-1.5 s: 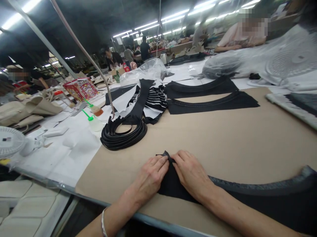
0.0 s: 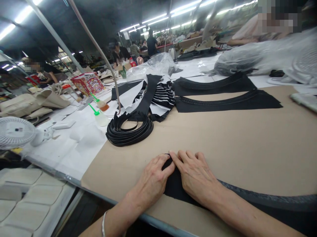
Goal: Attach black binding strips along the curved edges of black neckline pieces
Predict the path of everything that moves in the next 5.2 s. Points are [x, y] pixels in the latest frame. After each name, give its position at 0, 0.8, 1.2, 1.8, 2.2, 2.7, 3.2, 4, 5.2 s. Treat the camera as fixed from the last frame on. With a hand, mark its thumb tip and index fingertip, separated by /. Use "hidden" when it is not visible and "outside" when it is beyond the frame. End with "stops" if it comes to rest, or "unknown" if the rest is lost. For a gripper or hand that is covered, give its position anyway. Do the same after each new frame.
black curved neckline fabric piece: [255, 211] [265, 208] [256, 206] [256, 207] [255, 207] [260, 209] [264, 210] stops
left hand: [167, 170]/[177, 161] [170, 167]/[176, 162] [176, 167]/[187, 170] [180, 166]/[192, 172] [179, 172]/[192, 172] [180, 178]/[195, 174] [180, 181]/[199, 174] [183, 185]/[191, 173] [192, 190]/[206, 182]
right hand: [184, 167]/[170, 154] [188, 173]/[186, 168] [195, 175]/[190, 172] [198, 176]/[194, 175] [201, 179]/[197, 181] [209, 182]/[203, 186] [217, 186]/[209, 189] [217, 188]/[209, 191] [217, 188]/[208, 187]

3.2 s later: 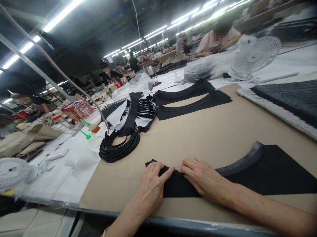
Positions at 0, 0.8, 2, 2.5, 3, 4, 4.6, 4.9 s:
black curved neckline fabric piece: [217, 182] [217, 182] [218, 182] [215, 189] [216, 191] [220, 189] [220, 190] [206, 192]
left hand: [161, 178]/[175, 168] [165, 181]/[170, 169] [170, 182]/[179, 173] [183, 179]/[188, 176] [182, 177]/[192, 178] [186, 188]/[199, 177] [191, 196]/[202, 178] [180, 190]/[189, 183]
right hand: [187, 173]/[182, 178] [189, 176]/[184, 180] [188, 176]/[182, 177] [197, 180]/[193, 174] [202, 177]/[200, 179] [214, 178]/[215, 183] [218, 182]/[218, 187] [218, 185]/[212, 178]

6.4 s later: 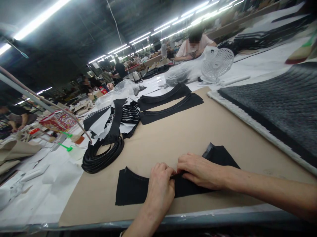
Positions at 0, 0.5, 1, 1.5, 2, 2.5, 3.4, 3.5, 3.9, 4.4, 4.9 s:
black curved neckline fabric piece: [178, 186] [179, 186] [181, 187] [182, 188] [183, 190] [185, 192] [182, 195] stops
left hand: [169, 181]/[177, 177] [171, 180]/[180, 181] [172, 194]/[179, 178] [175, 193]/[181, 178] [172, 195]/[180, 181] [182, 185]/[191, 179] [185, 201]/[192, 186] [183, 200]/[191, 187] [189, 193]/[196, 181] [193, 188]/[202, 180] [195, 196]/[202, 182]
right hand: [185, 175]/[181, 178] [184, 175]/[183, 180] [187, 178]/[183, 180] [190, 181]/[186, 182] [195, 180]/[193, 179] [197, 178]/[194, 181] [206, 185]/[203, 189] [207, 185]/[205, 187] [209, 186]/[207, 186] [211, 185]/[205, 184] [215, 184]/[211, 189]

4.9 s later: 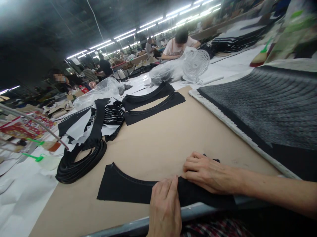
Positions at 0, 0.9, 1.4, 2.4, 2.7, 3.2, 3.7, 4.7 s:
left hand: [173, 192]/[179, 178] [173, 188]/[180, 178] [182, 180]/[193, 173] [183, 185]/[193, 173] [186, 185]/[197, 168] [187, 183]/[197, 169] [192, 182]/[199, 166] [195, 182]/[204, 164]
right hand: [191, 178]/[188, 183] [194, 177]/[189, 175] [198, 172]/[197, 173] [209, 168]/[205, 172] [212, 167]/[206, 170] [213, 166]/[206, 169] [217, 166]/[208, 168] [220, 159]/[207, 159]

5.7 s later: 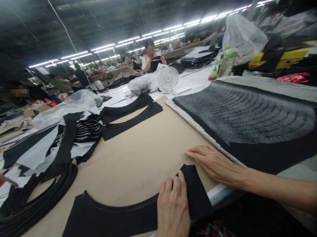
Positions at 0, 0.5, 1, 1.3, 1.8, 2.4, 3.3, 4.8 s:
black curved neckline fabric piece: [141, 218] [141, 219] [149, 211] [149, 209] [148, 209] [147, 211] [143, 216] [141, 217]
left hand: [178, 193]/[181, 172] [178, 174]/[183, 174] [185, 167]/[187, 170] [183, 169]/[187, 170] [176, 161]/[180, 163] [177, 181]/[186, 171] [178, 184]/[183, 168] [180, 185]/[184, 168]
right hand: [199, 162]/[183, 158] [199, 173]/[189, 173] [201, 176]/[192, 175] [202, 177]/[194, 177] [203, 177]/[195, 176] [204, 174]/[195, 173] [188, 162]/[188, 166] [188, 159]/[185, 158]

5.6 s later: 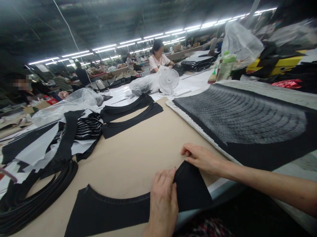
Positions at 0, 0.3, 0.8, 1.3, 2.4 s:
left hand: [169, 183]/[176, 169] [158, 186]/[165, 178] [160, 199]/[166, 186] [142, 203]/[149, 193] [155, 192]/[161, 194]
right hand: [188, 158]/[183, 156] [183, 167]/[176, 171] [178, 186]/[168, 187] [176, 186]/[166, 187] [173, 190]/[165, 193]

